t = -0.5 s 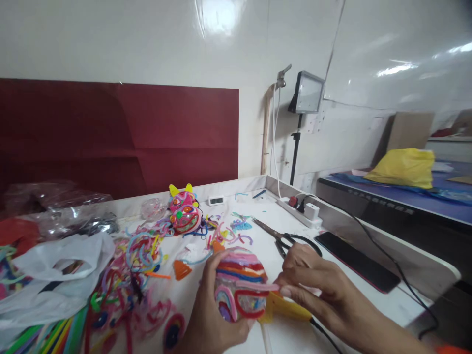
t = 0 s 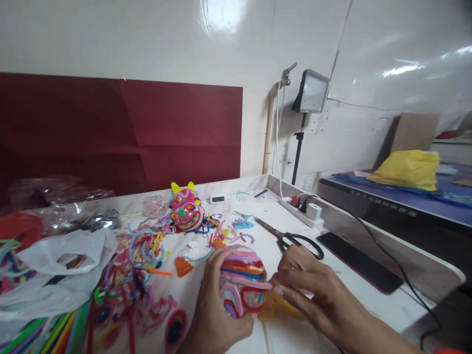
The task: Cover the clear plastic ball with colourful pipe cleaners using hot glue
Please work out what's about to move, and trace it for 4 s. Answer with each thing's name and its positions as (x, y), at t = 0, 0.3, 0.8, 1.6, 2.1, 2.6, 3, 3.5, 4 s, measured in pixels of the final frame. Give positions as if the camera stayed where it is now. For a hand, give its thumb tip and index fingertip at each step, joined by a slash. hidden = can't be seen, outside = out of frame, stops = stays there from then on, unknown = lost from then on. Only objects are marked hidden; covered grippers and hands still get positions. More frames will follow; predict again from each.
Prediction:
plastic ball wrapped in pipe cleaners: (243, 282) (242, 281) (241, 280) (240, 280) (237, 276) (235, 275) (221, 263) (220, 262) (217, 261)
pink pipe cleaner: (268, 286) (267, 287) (279, 282) (277, 254) (278, 260) (289, 266) stops
yellow hot glue gun: (271, 306) (271, 306) (271, 306) (271, 306) (271, 306) (271, 306) (269, 294) (277, 287) (289, 259)
left hand: (244, 302)/(228, 252) (243, 301)/(227, 251) (249, 302)/(224, 250) (248, 300)/(221, 248) (251, 299)/(218, 246) (247, 292)/(217, 246) (229, 277)/(203, 242) (232, 274)/(204, 242) (228, 272)/(203, 241)
right hand: (274, 286)/(273, 294) (272, 288)/(270, 297) (287, 282)/(286, 295) (272, 250)/(274, 260) (255, 252)/(257, 254) (279, 239)/(272, 246) (291, 307)/(274, 294) (300, 306)/(274, 280) (286, 276)/(277, 275)

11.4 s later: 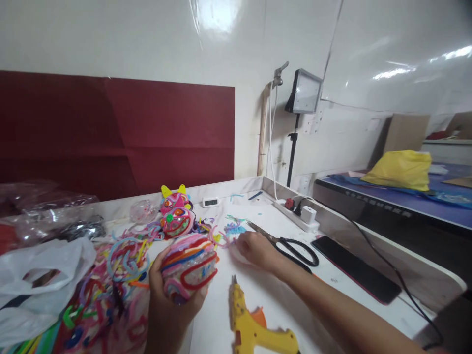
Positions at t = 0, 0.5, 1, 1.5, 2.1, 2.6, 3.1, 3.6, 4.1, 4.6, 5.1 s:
plastic ball wrapped in pipe cleaners: (189, 267) (196, 272) (201, 275) stops
pink pipe cleaner: (230, 242) (230, 234) (221, 261) (220, 269) (218, 271) (217, 273) (218, 276) (217, 275) (217, 274) (217, 274) (223, 269)
left hand: (203, 273)/(169, 249) (203, 281)/(176, 252) (205, 288)/(183, 255) (209, 283)/(184, 254) (204, 287)/(183, 255) (204, 288)/(186, 256) (206, 287)/(186, 255) (206, 286)/(187, 256) (208, 285)/(188, 257) (207, 288)/(189, 256) (208, 285)/(186, 253)
right hand: (239, 252)/(238, 251) (230, 240)/(231, 235) (219, 258)/(230, 264) (218, 263)/(228, 271) (219, 273)/(225, 278) (218, 275)/(228, 277) (221, 276)/(229, 270) (217, 277)/(225, 260) (216, 276)/(225, 261) (215, 274)/(224, 258) (216, 260)/(226, 254)

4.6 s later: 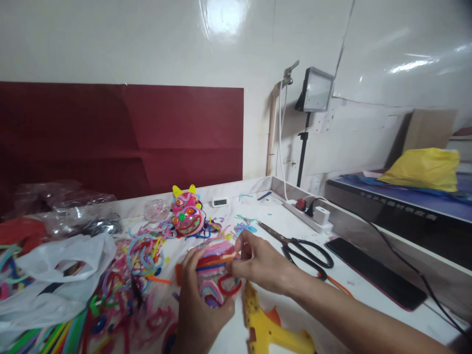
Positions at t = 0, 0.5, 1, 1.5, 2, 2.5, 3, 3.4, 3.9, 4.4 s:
pink pipe cleaner: (232, 269) (237, 265) (245, 260) (244, 262) (244, 263) (244, 264) (245, 265) (245, 266) (248, 265) (249, 265)
right hand: (229, 269)/(238, 255) (230, 256)/(240, 250) (233, 257)/(250, 262) (235, 262)/(252, 268) (234, 264)/(251, 269) (232, 266)/(255, 271) (231, 264)/(256, 269) (232, 266)/(256, 268) (235, 267)/(257, 270) (237, 267)/(255, 270)

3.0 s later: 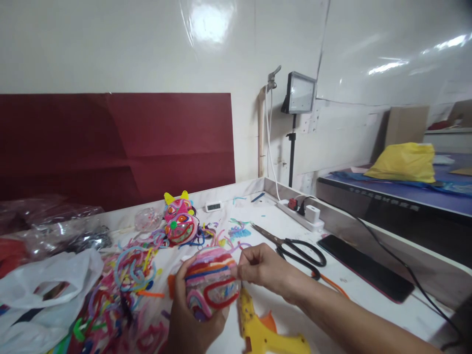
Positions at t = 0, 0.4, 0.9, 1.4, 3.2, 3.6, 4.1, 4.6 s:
left hand: (219, 289)/(192, 260) (220, 294)/(192, 260) (222, 295)/(193, 260) (219, 299)/(192, 261) (201, 277)/(199, 261) (198, 275)/(197, 259) (200, 277)/(200, 262) (191, 287)/(195, 272)
right hand: (222, 274)/(248, 276) (222, 276)/(248, 275) (225, 276)/(249, 277) (226, 277)/(246, 278) (231, 279)/(246, 276) (229, 278)/(244, 277) (230, 280)/(244, 277) (235, 281)/(242, 265)

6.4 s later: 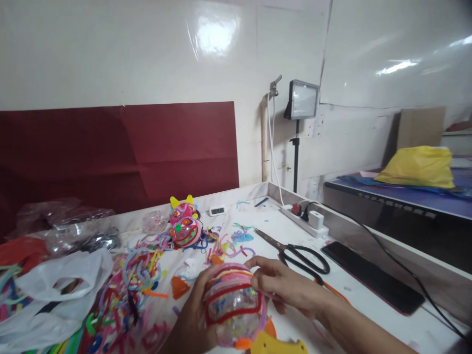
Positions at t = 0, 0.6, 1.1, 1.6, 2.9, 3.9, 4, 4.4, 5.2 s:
pink pipe cleaner: (256, 285) (258, 287) (260, 287) (260, 288) (263, 289) stops
left hand: (223, 327)/(215, 268) (222, 331)/(227, 288) (226, 333)/(230, 282) (226, 333)/(230, 284) (229, 334)/(232, 285) (229, 349)/(229, 288) (229, 347)/(228, 289) (223, 341)/(223, 284) (218, 340)/(225, 282)
right hand: (254, 288)/(244, 275) (257, 290)/(246, 278) (257, 291)/(249, 279) (256, 290)/(250, 280) (255, 291)/(255, 281) (254, 292)/(254, 282) (254, 293)/(255, 283) (252, 288)/(253, 280) (271, 301)/(256, 275)

